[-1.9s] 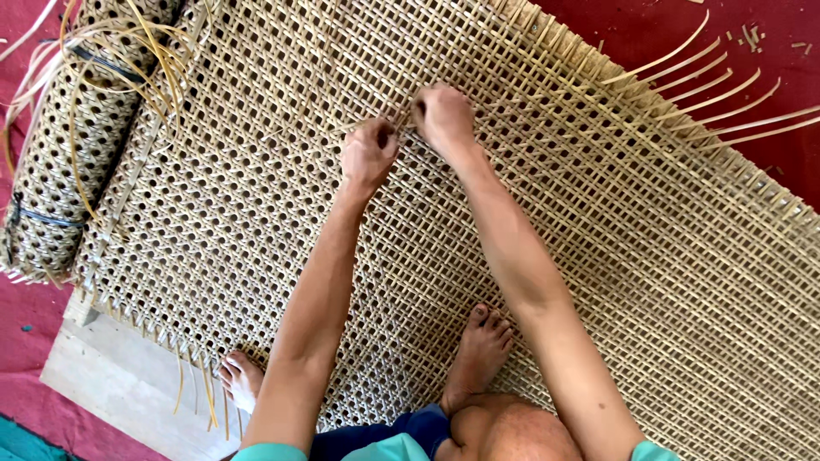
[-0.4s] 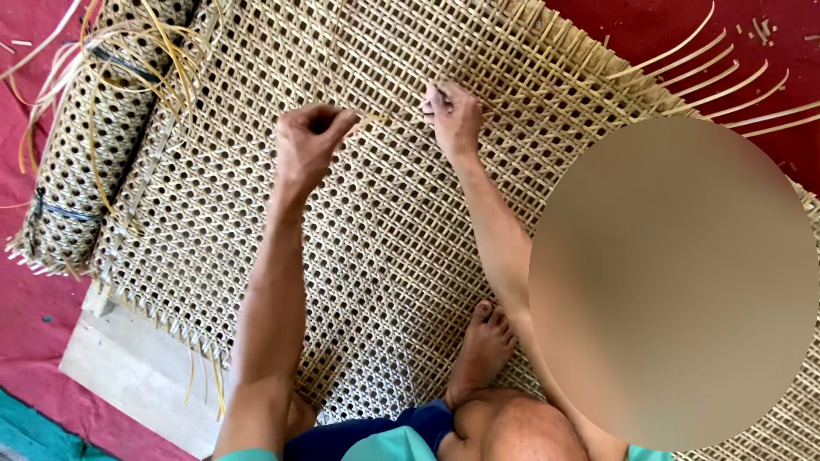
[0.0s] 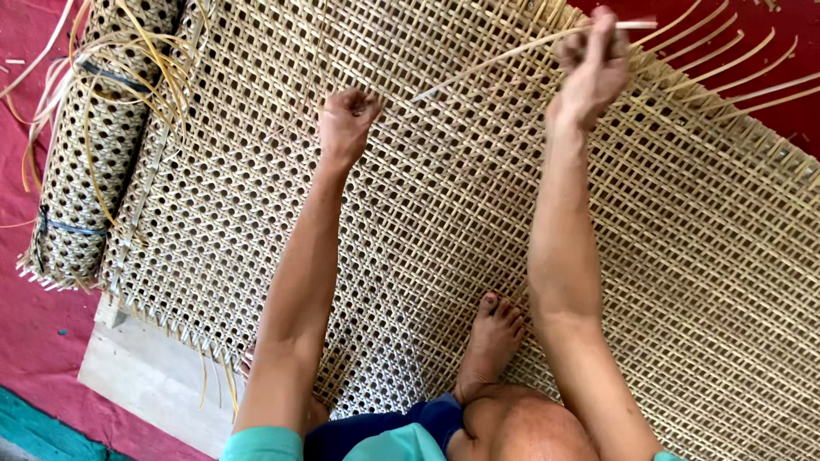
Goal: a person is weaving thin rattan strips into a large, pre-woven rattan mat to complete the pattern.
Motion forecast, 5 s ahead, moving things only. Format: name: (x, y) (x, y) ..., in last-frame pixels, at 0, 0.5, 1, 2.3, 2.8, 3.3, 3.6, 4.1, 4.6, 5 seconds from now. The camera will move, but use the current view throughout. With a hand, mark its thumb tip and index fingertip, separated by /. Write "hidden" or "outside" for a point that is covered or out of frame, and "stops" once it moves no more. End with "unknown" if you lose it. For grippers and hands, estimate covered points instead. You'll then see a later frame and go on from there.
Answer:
thin rattan strip: (512, 54) (442, 85) (502, 84) (426, 98) (450, 101) (447, 98) (446, 99) (473, 85) (505, 71) (542, 61)
left hand: (381, 102)/(378, 108) (377, 113)/(386, 103) (430, 105)/(414, 136) (417, 124)/(424, 126) (442, 114)/(443, 110) (444, 116)/(445, 115) (442, 111)/(444, 110) (408, 115)/(409, 126) (422, 86)/(420, 92) (408, 107)/(409, 97)
right hand: (586, 24)/(577, 25) (476, 67)/(466, 71) (585, 51)/(589, 45) (439, 93)/(441, 88) (464, 81)/(464, 79) (466, 87)/(460, 94) (448, 95)/(455, 90) (519, 55)/(521, 52) (596, 35)/(581, 44) (702, 52)/(708, 37)

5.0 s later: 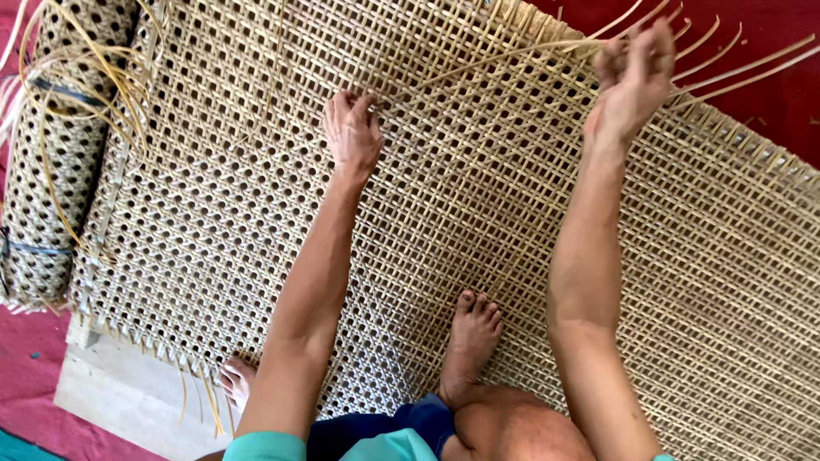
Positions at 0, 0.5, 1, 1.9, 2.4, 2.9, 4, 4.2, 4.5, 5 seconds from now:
thin rattan strip: (500, 56) (472, 55) (472, 55) (382, 28) (384, 47) (449, 80) (436, 111) (423, 94) (420, 89) (419, 88)
left hand: (373, 108)/(373, 98) (380, 167)/(363, 133) (321, 218)/(280, 201) (318, 215)/(282, 199) (312, 214)/(282, 197) (297, 211)/(275, 187) (435, 141)/(434, 140) (422, 115)/(424, 113) (410, 112)/(414, 121) (412, 116)/(415, 127)
right hand: (650, 41)/(656, 26) (474, 154)/(471, 146) (412, 65)/(402, 59) (401, 93)/(367, 79) (409, 90)/(384, 66) (585, 118)/(581, 115) (458, 115)/(462, 110) (439, 86)/(438, 78) (432, 77)/(433, 77) (427, 85)/(437, 78)

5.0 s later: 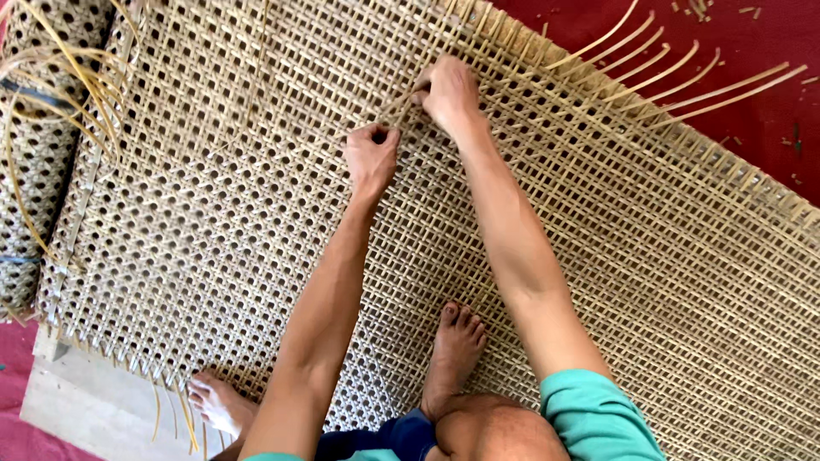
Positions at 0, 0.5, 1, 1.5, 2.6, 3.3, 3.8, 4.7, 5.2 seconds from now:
thin rattan strip: (405, 102) (456, 74) (430, 96) (428, 95) (463, 77) (452, 81) (567, 61) (466, 106) (458, 89)
left hand: (397, 132)/(400, 142) (441, 98)/(436, 77) (422, 118)/(432, 115) (419, 109)/(424, 106) (414, 90)/(410, 88) (415, 95)/(408, 102) (499, 88)/(499, 84) (439, 128)/(425, 138) (456, 110)/(458, 121)
right hand: (413, 100)/(423, 93) (468, 71)/(468, 66) (448, 75)/(444, 90) (438, 86)/(442, 85) (504, 55)/(507, 53) (496, 60)/(494, 60) (649, 30)/(658, 27) (474, 137)/(470, 106) (478, 75)/(475, 75)

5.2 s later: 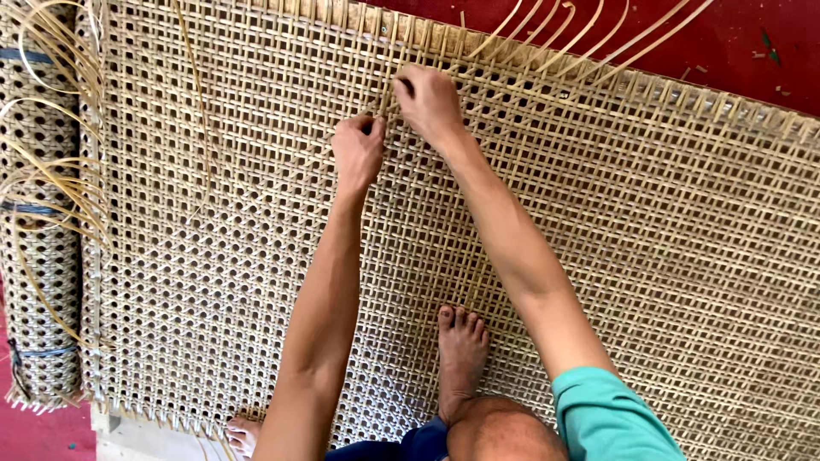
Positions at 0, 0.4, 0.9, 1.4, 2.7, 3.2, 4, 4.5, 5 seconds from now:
thin rattan strip: (386, 100) (385, 110) (390, 97) (408, 97) (435, 62) (443, 57) (419, 96) (432, 64) (456, 55)
left hand: (384, 122)/(390, 132) (383, 129)/(384, 129) (386, 113)/(386, 109) (404, 108)/(408, 105) (377, 93)/(377, 92) (431, 87)/(429, 89) (415, 112)/(420, 125) (415, 70)/(412, 58) (450, 77)/(450, 78)
right hand: (395, 84)/(393, 84) (404, 73)/(402, 91) (402, 86)/(403, 80) (415, 72)/(415, 74) (482, 27)/(476, 21) (474, 22)/(472, 20) (426, 79)/(428, 67) (453, 45)/(453, 43) unknown

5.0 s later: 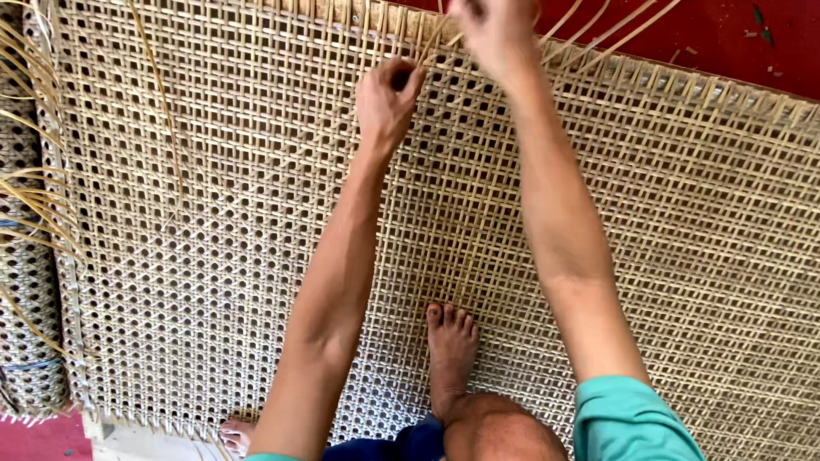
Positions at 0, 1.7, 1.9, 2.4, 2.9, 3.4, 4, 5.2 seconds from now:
thin rattan strip: (436, 38) hidden (459, 25) outside outside outside hidden hidden
left hand: (426, 66)/(425, 67) (410, 74)/(416, 53) (431, 133)/(408, 91) (338, 230)/(326, 200) (242, 282)/(236, 248) (127, 257)/(131, 267) (78, 292)/(74, 285) (55, 301)/(72, 276)

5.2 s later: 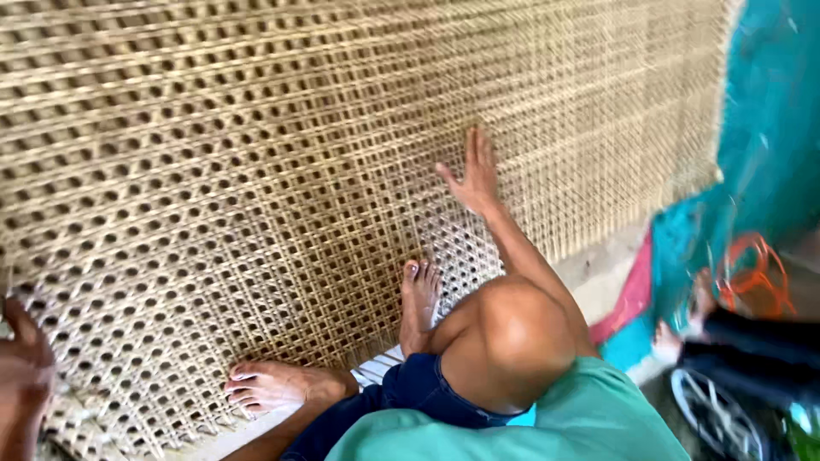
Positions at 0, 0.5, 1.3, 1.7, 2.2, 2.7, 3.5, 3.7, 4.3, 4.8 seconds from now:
thin rattan strip: hidden hidden (50, 244) (24, 247) outside (9, 203) (47, 307) (50, 308) outside outside
left hand: (13, 351)/(14, 308) (4, 333)/outside (38, 274)/(34, 253) (17, 277)/(7, 268) (1, 308)/(1, 299) outside (52, 326)/(60, 318) (78, 321)/(86, 309) (5, 333)/outside (19, 321)/(11, 312)
right hand: (437, 166)/(469, 128) (439, 174)/(469, 133) (295, 209)/(290, 186) (32, 253)/(38, 230) outside unknown

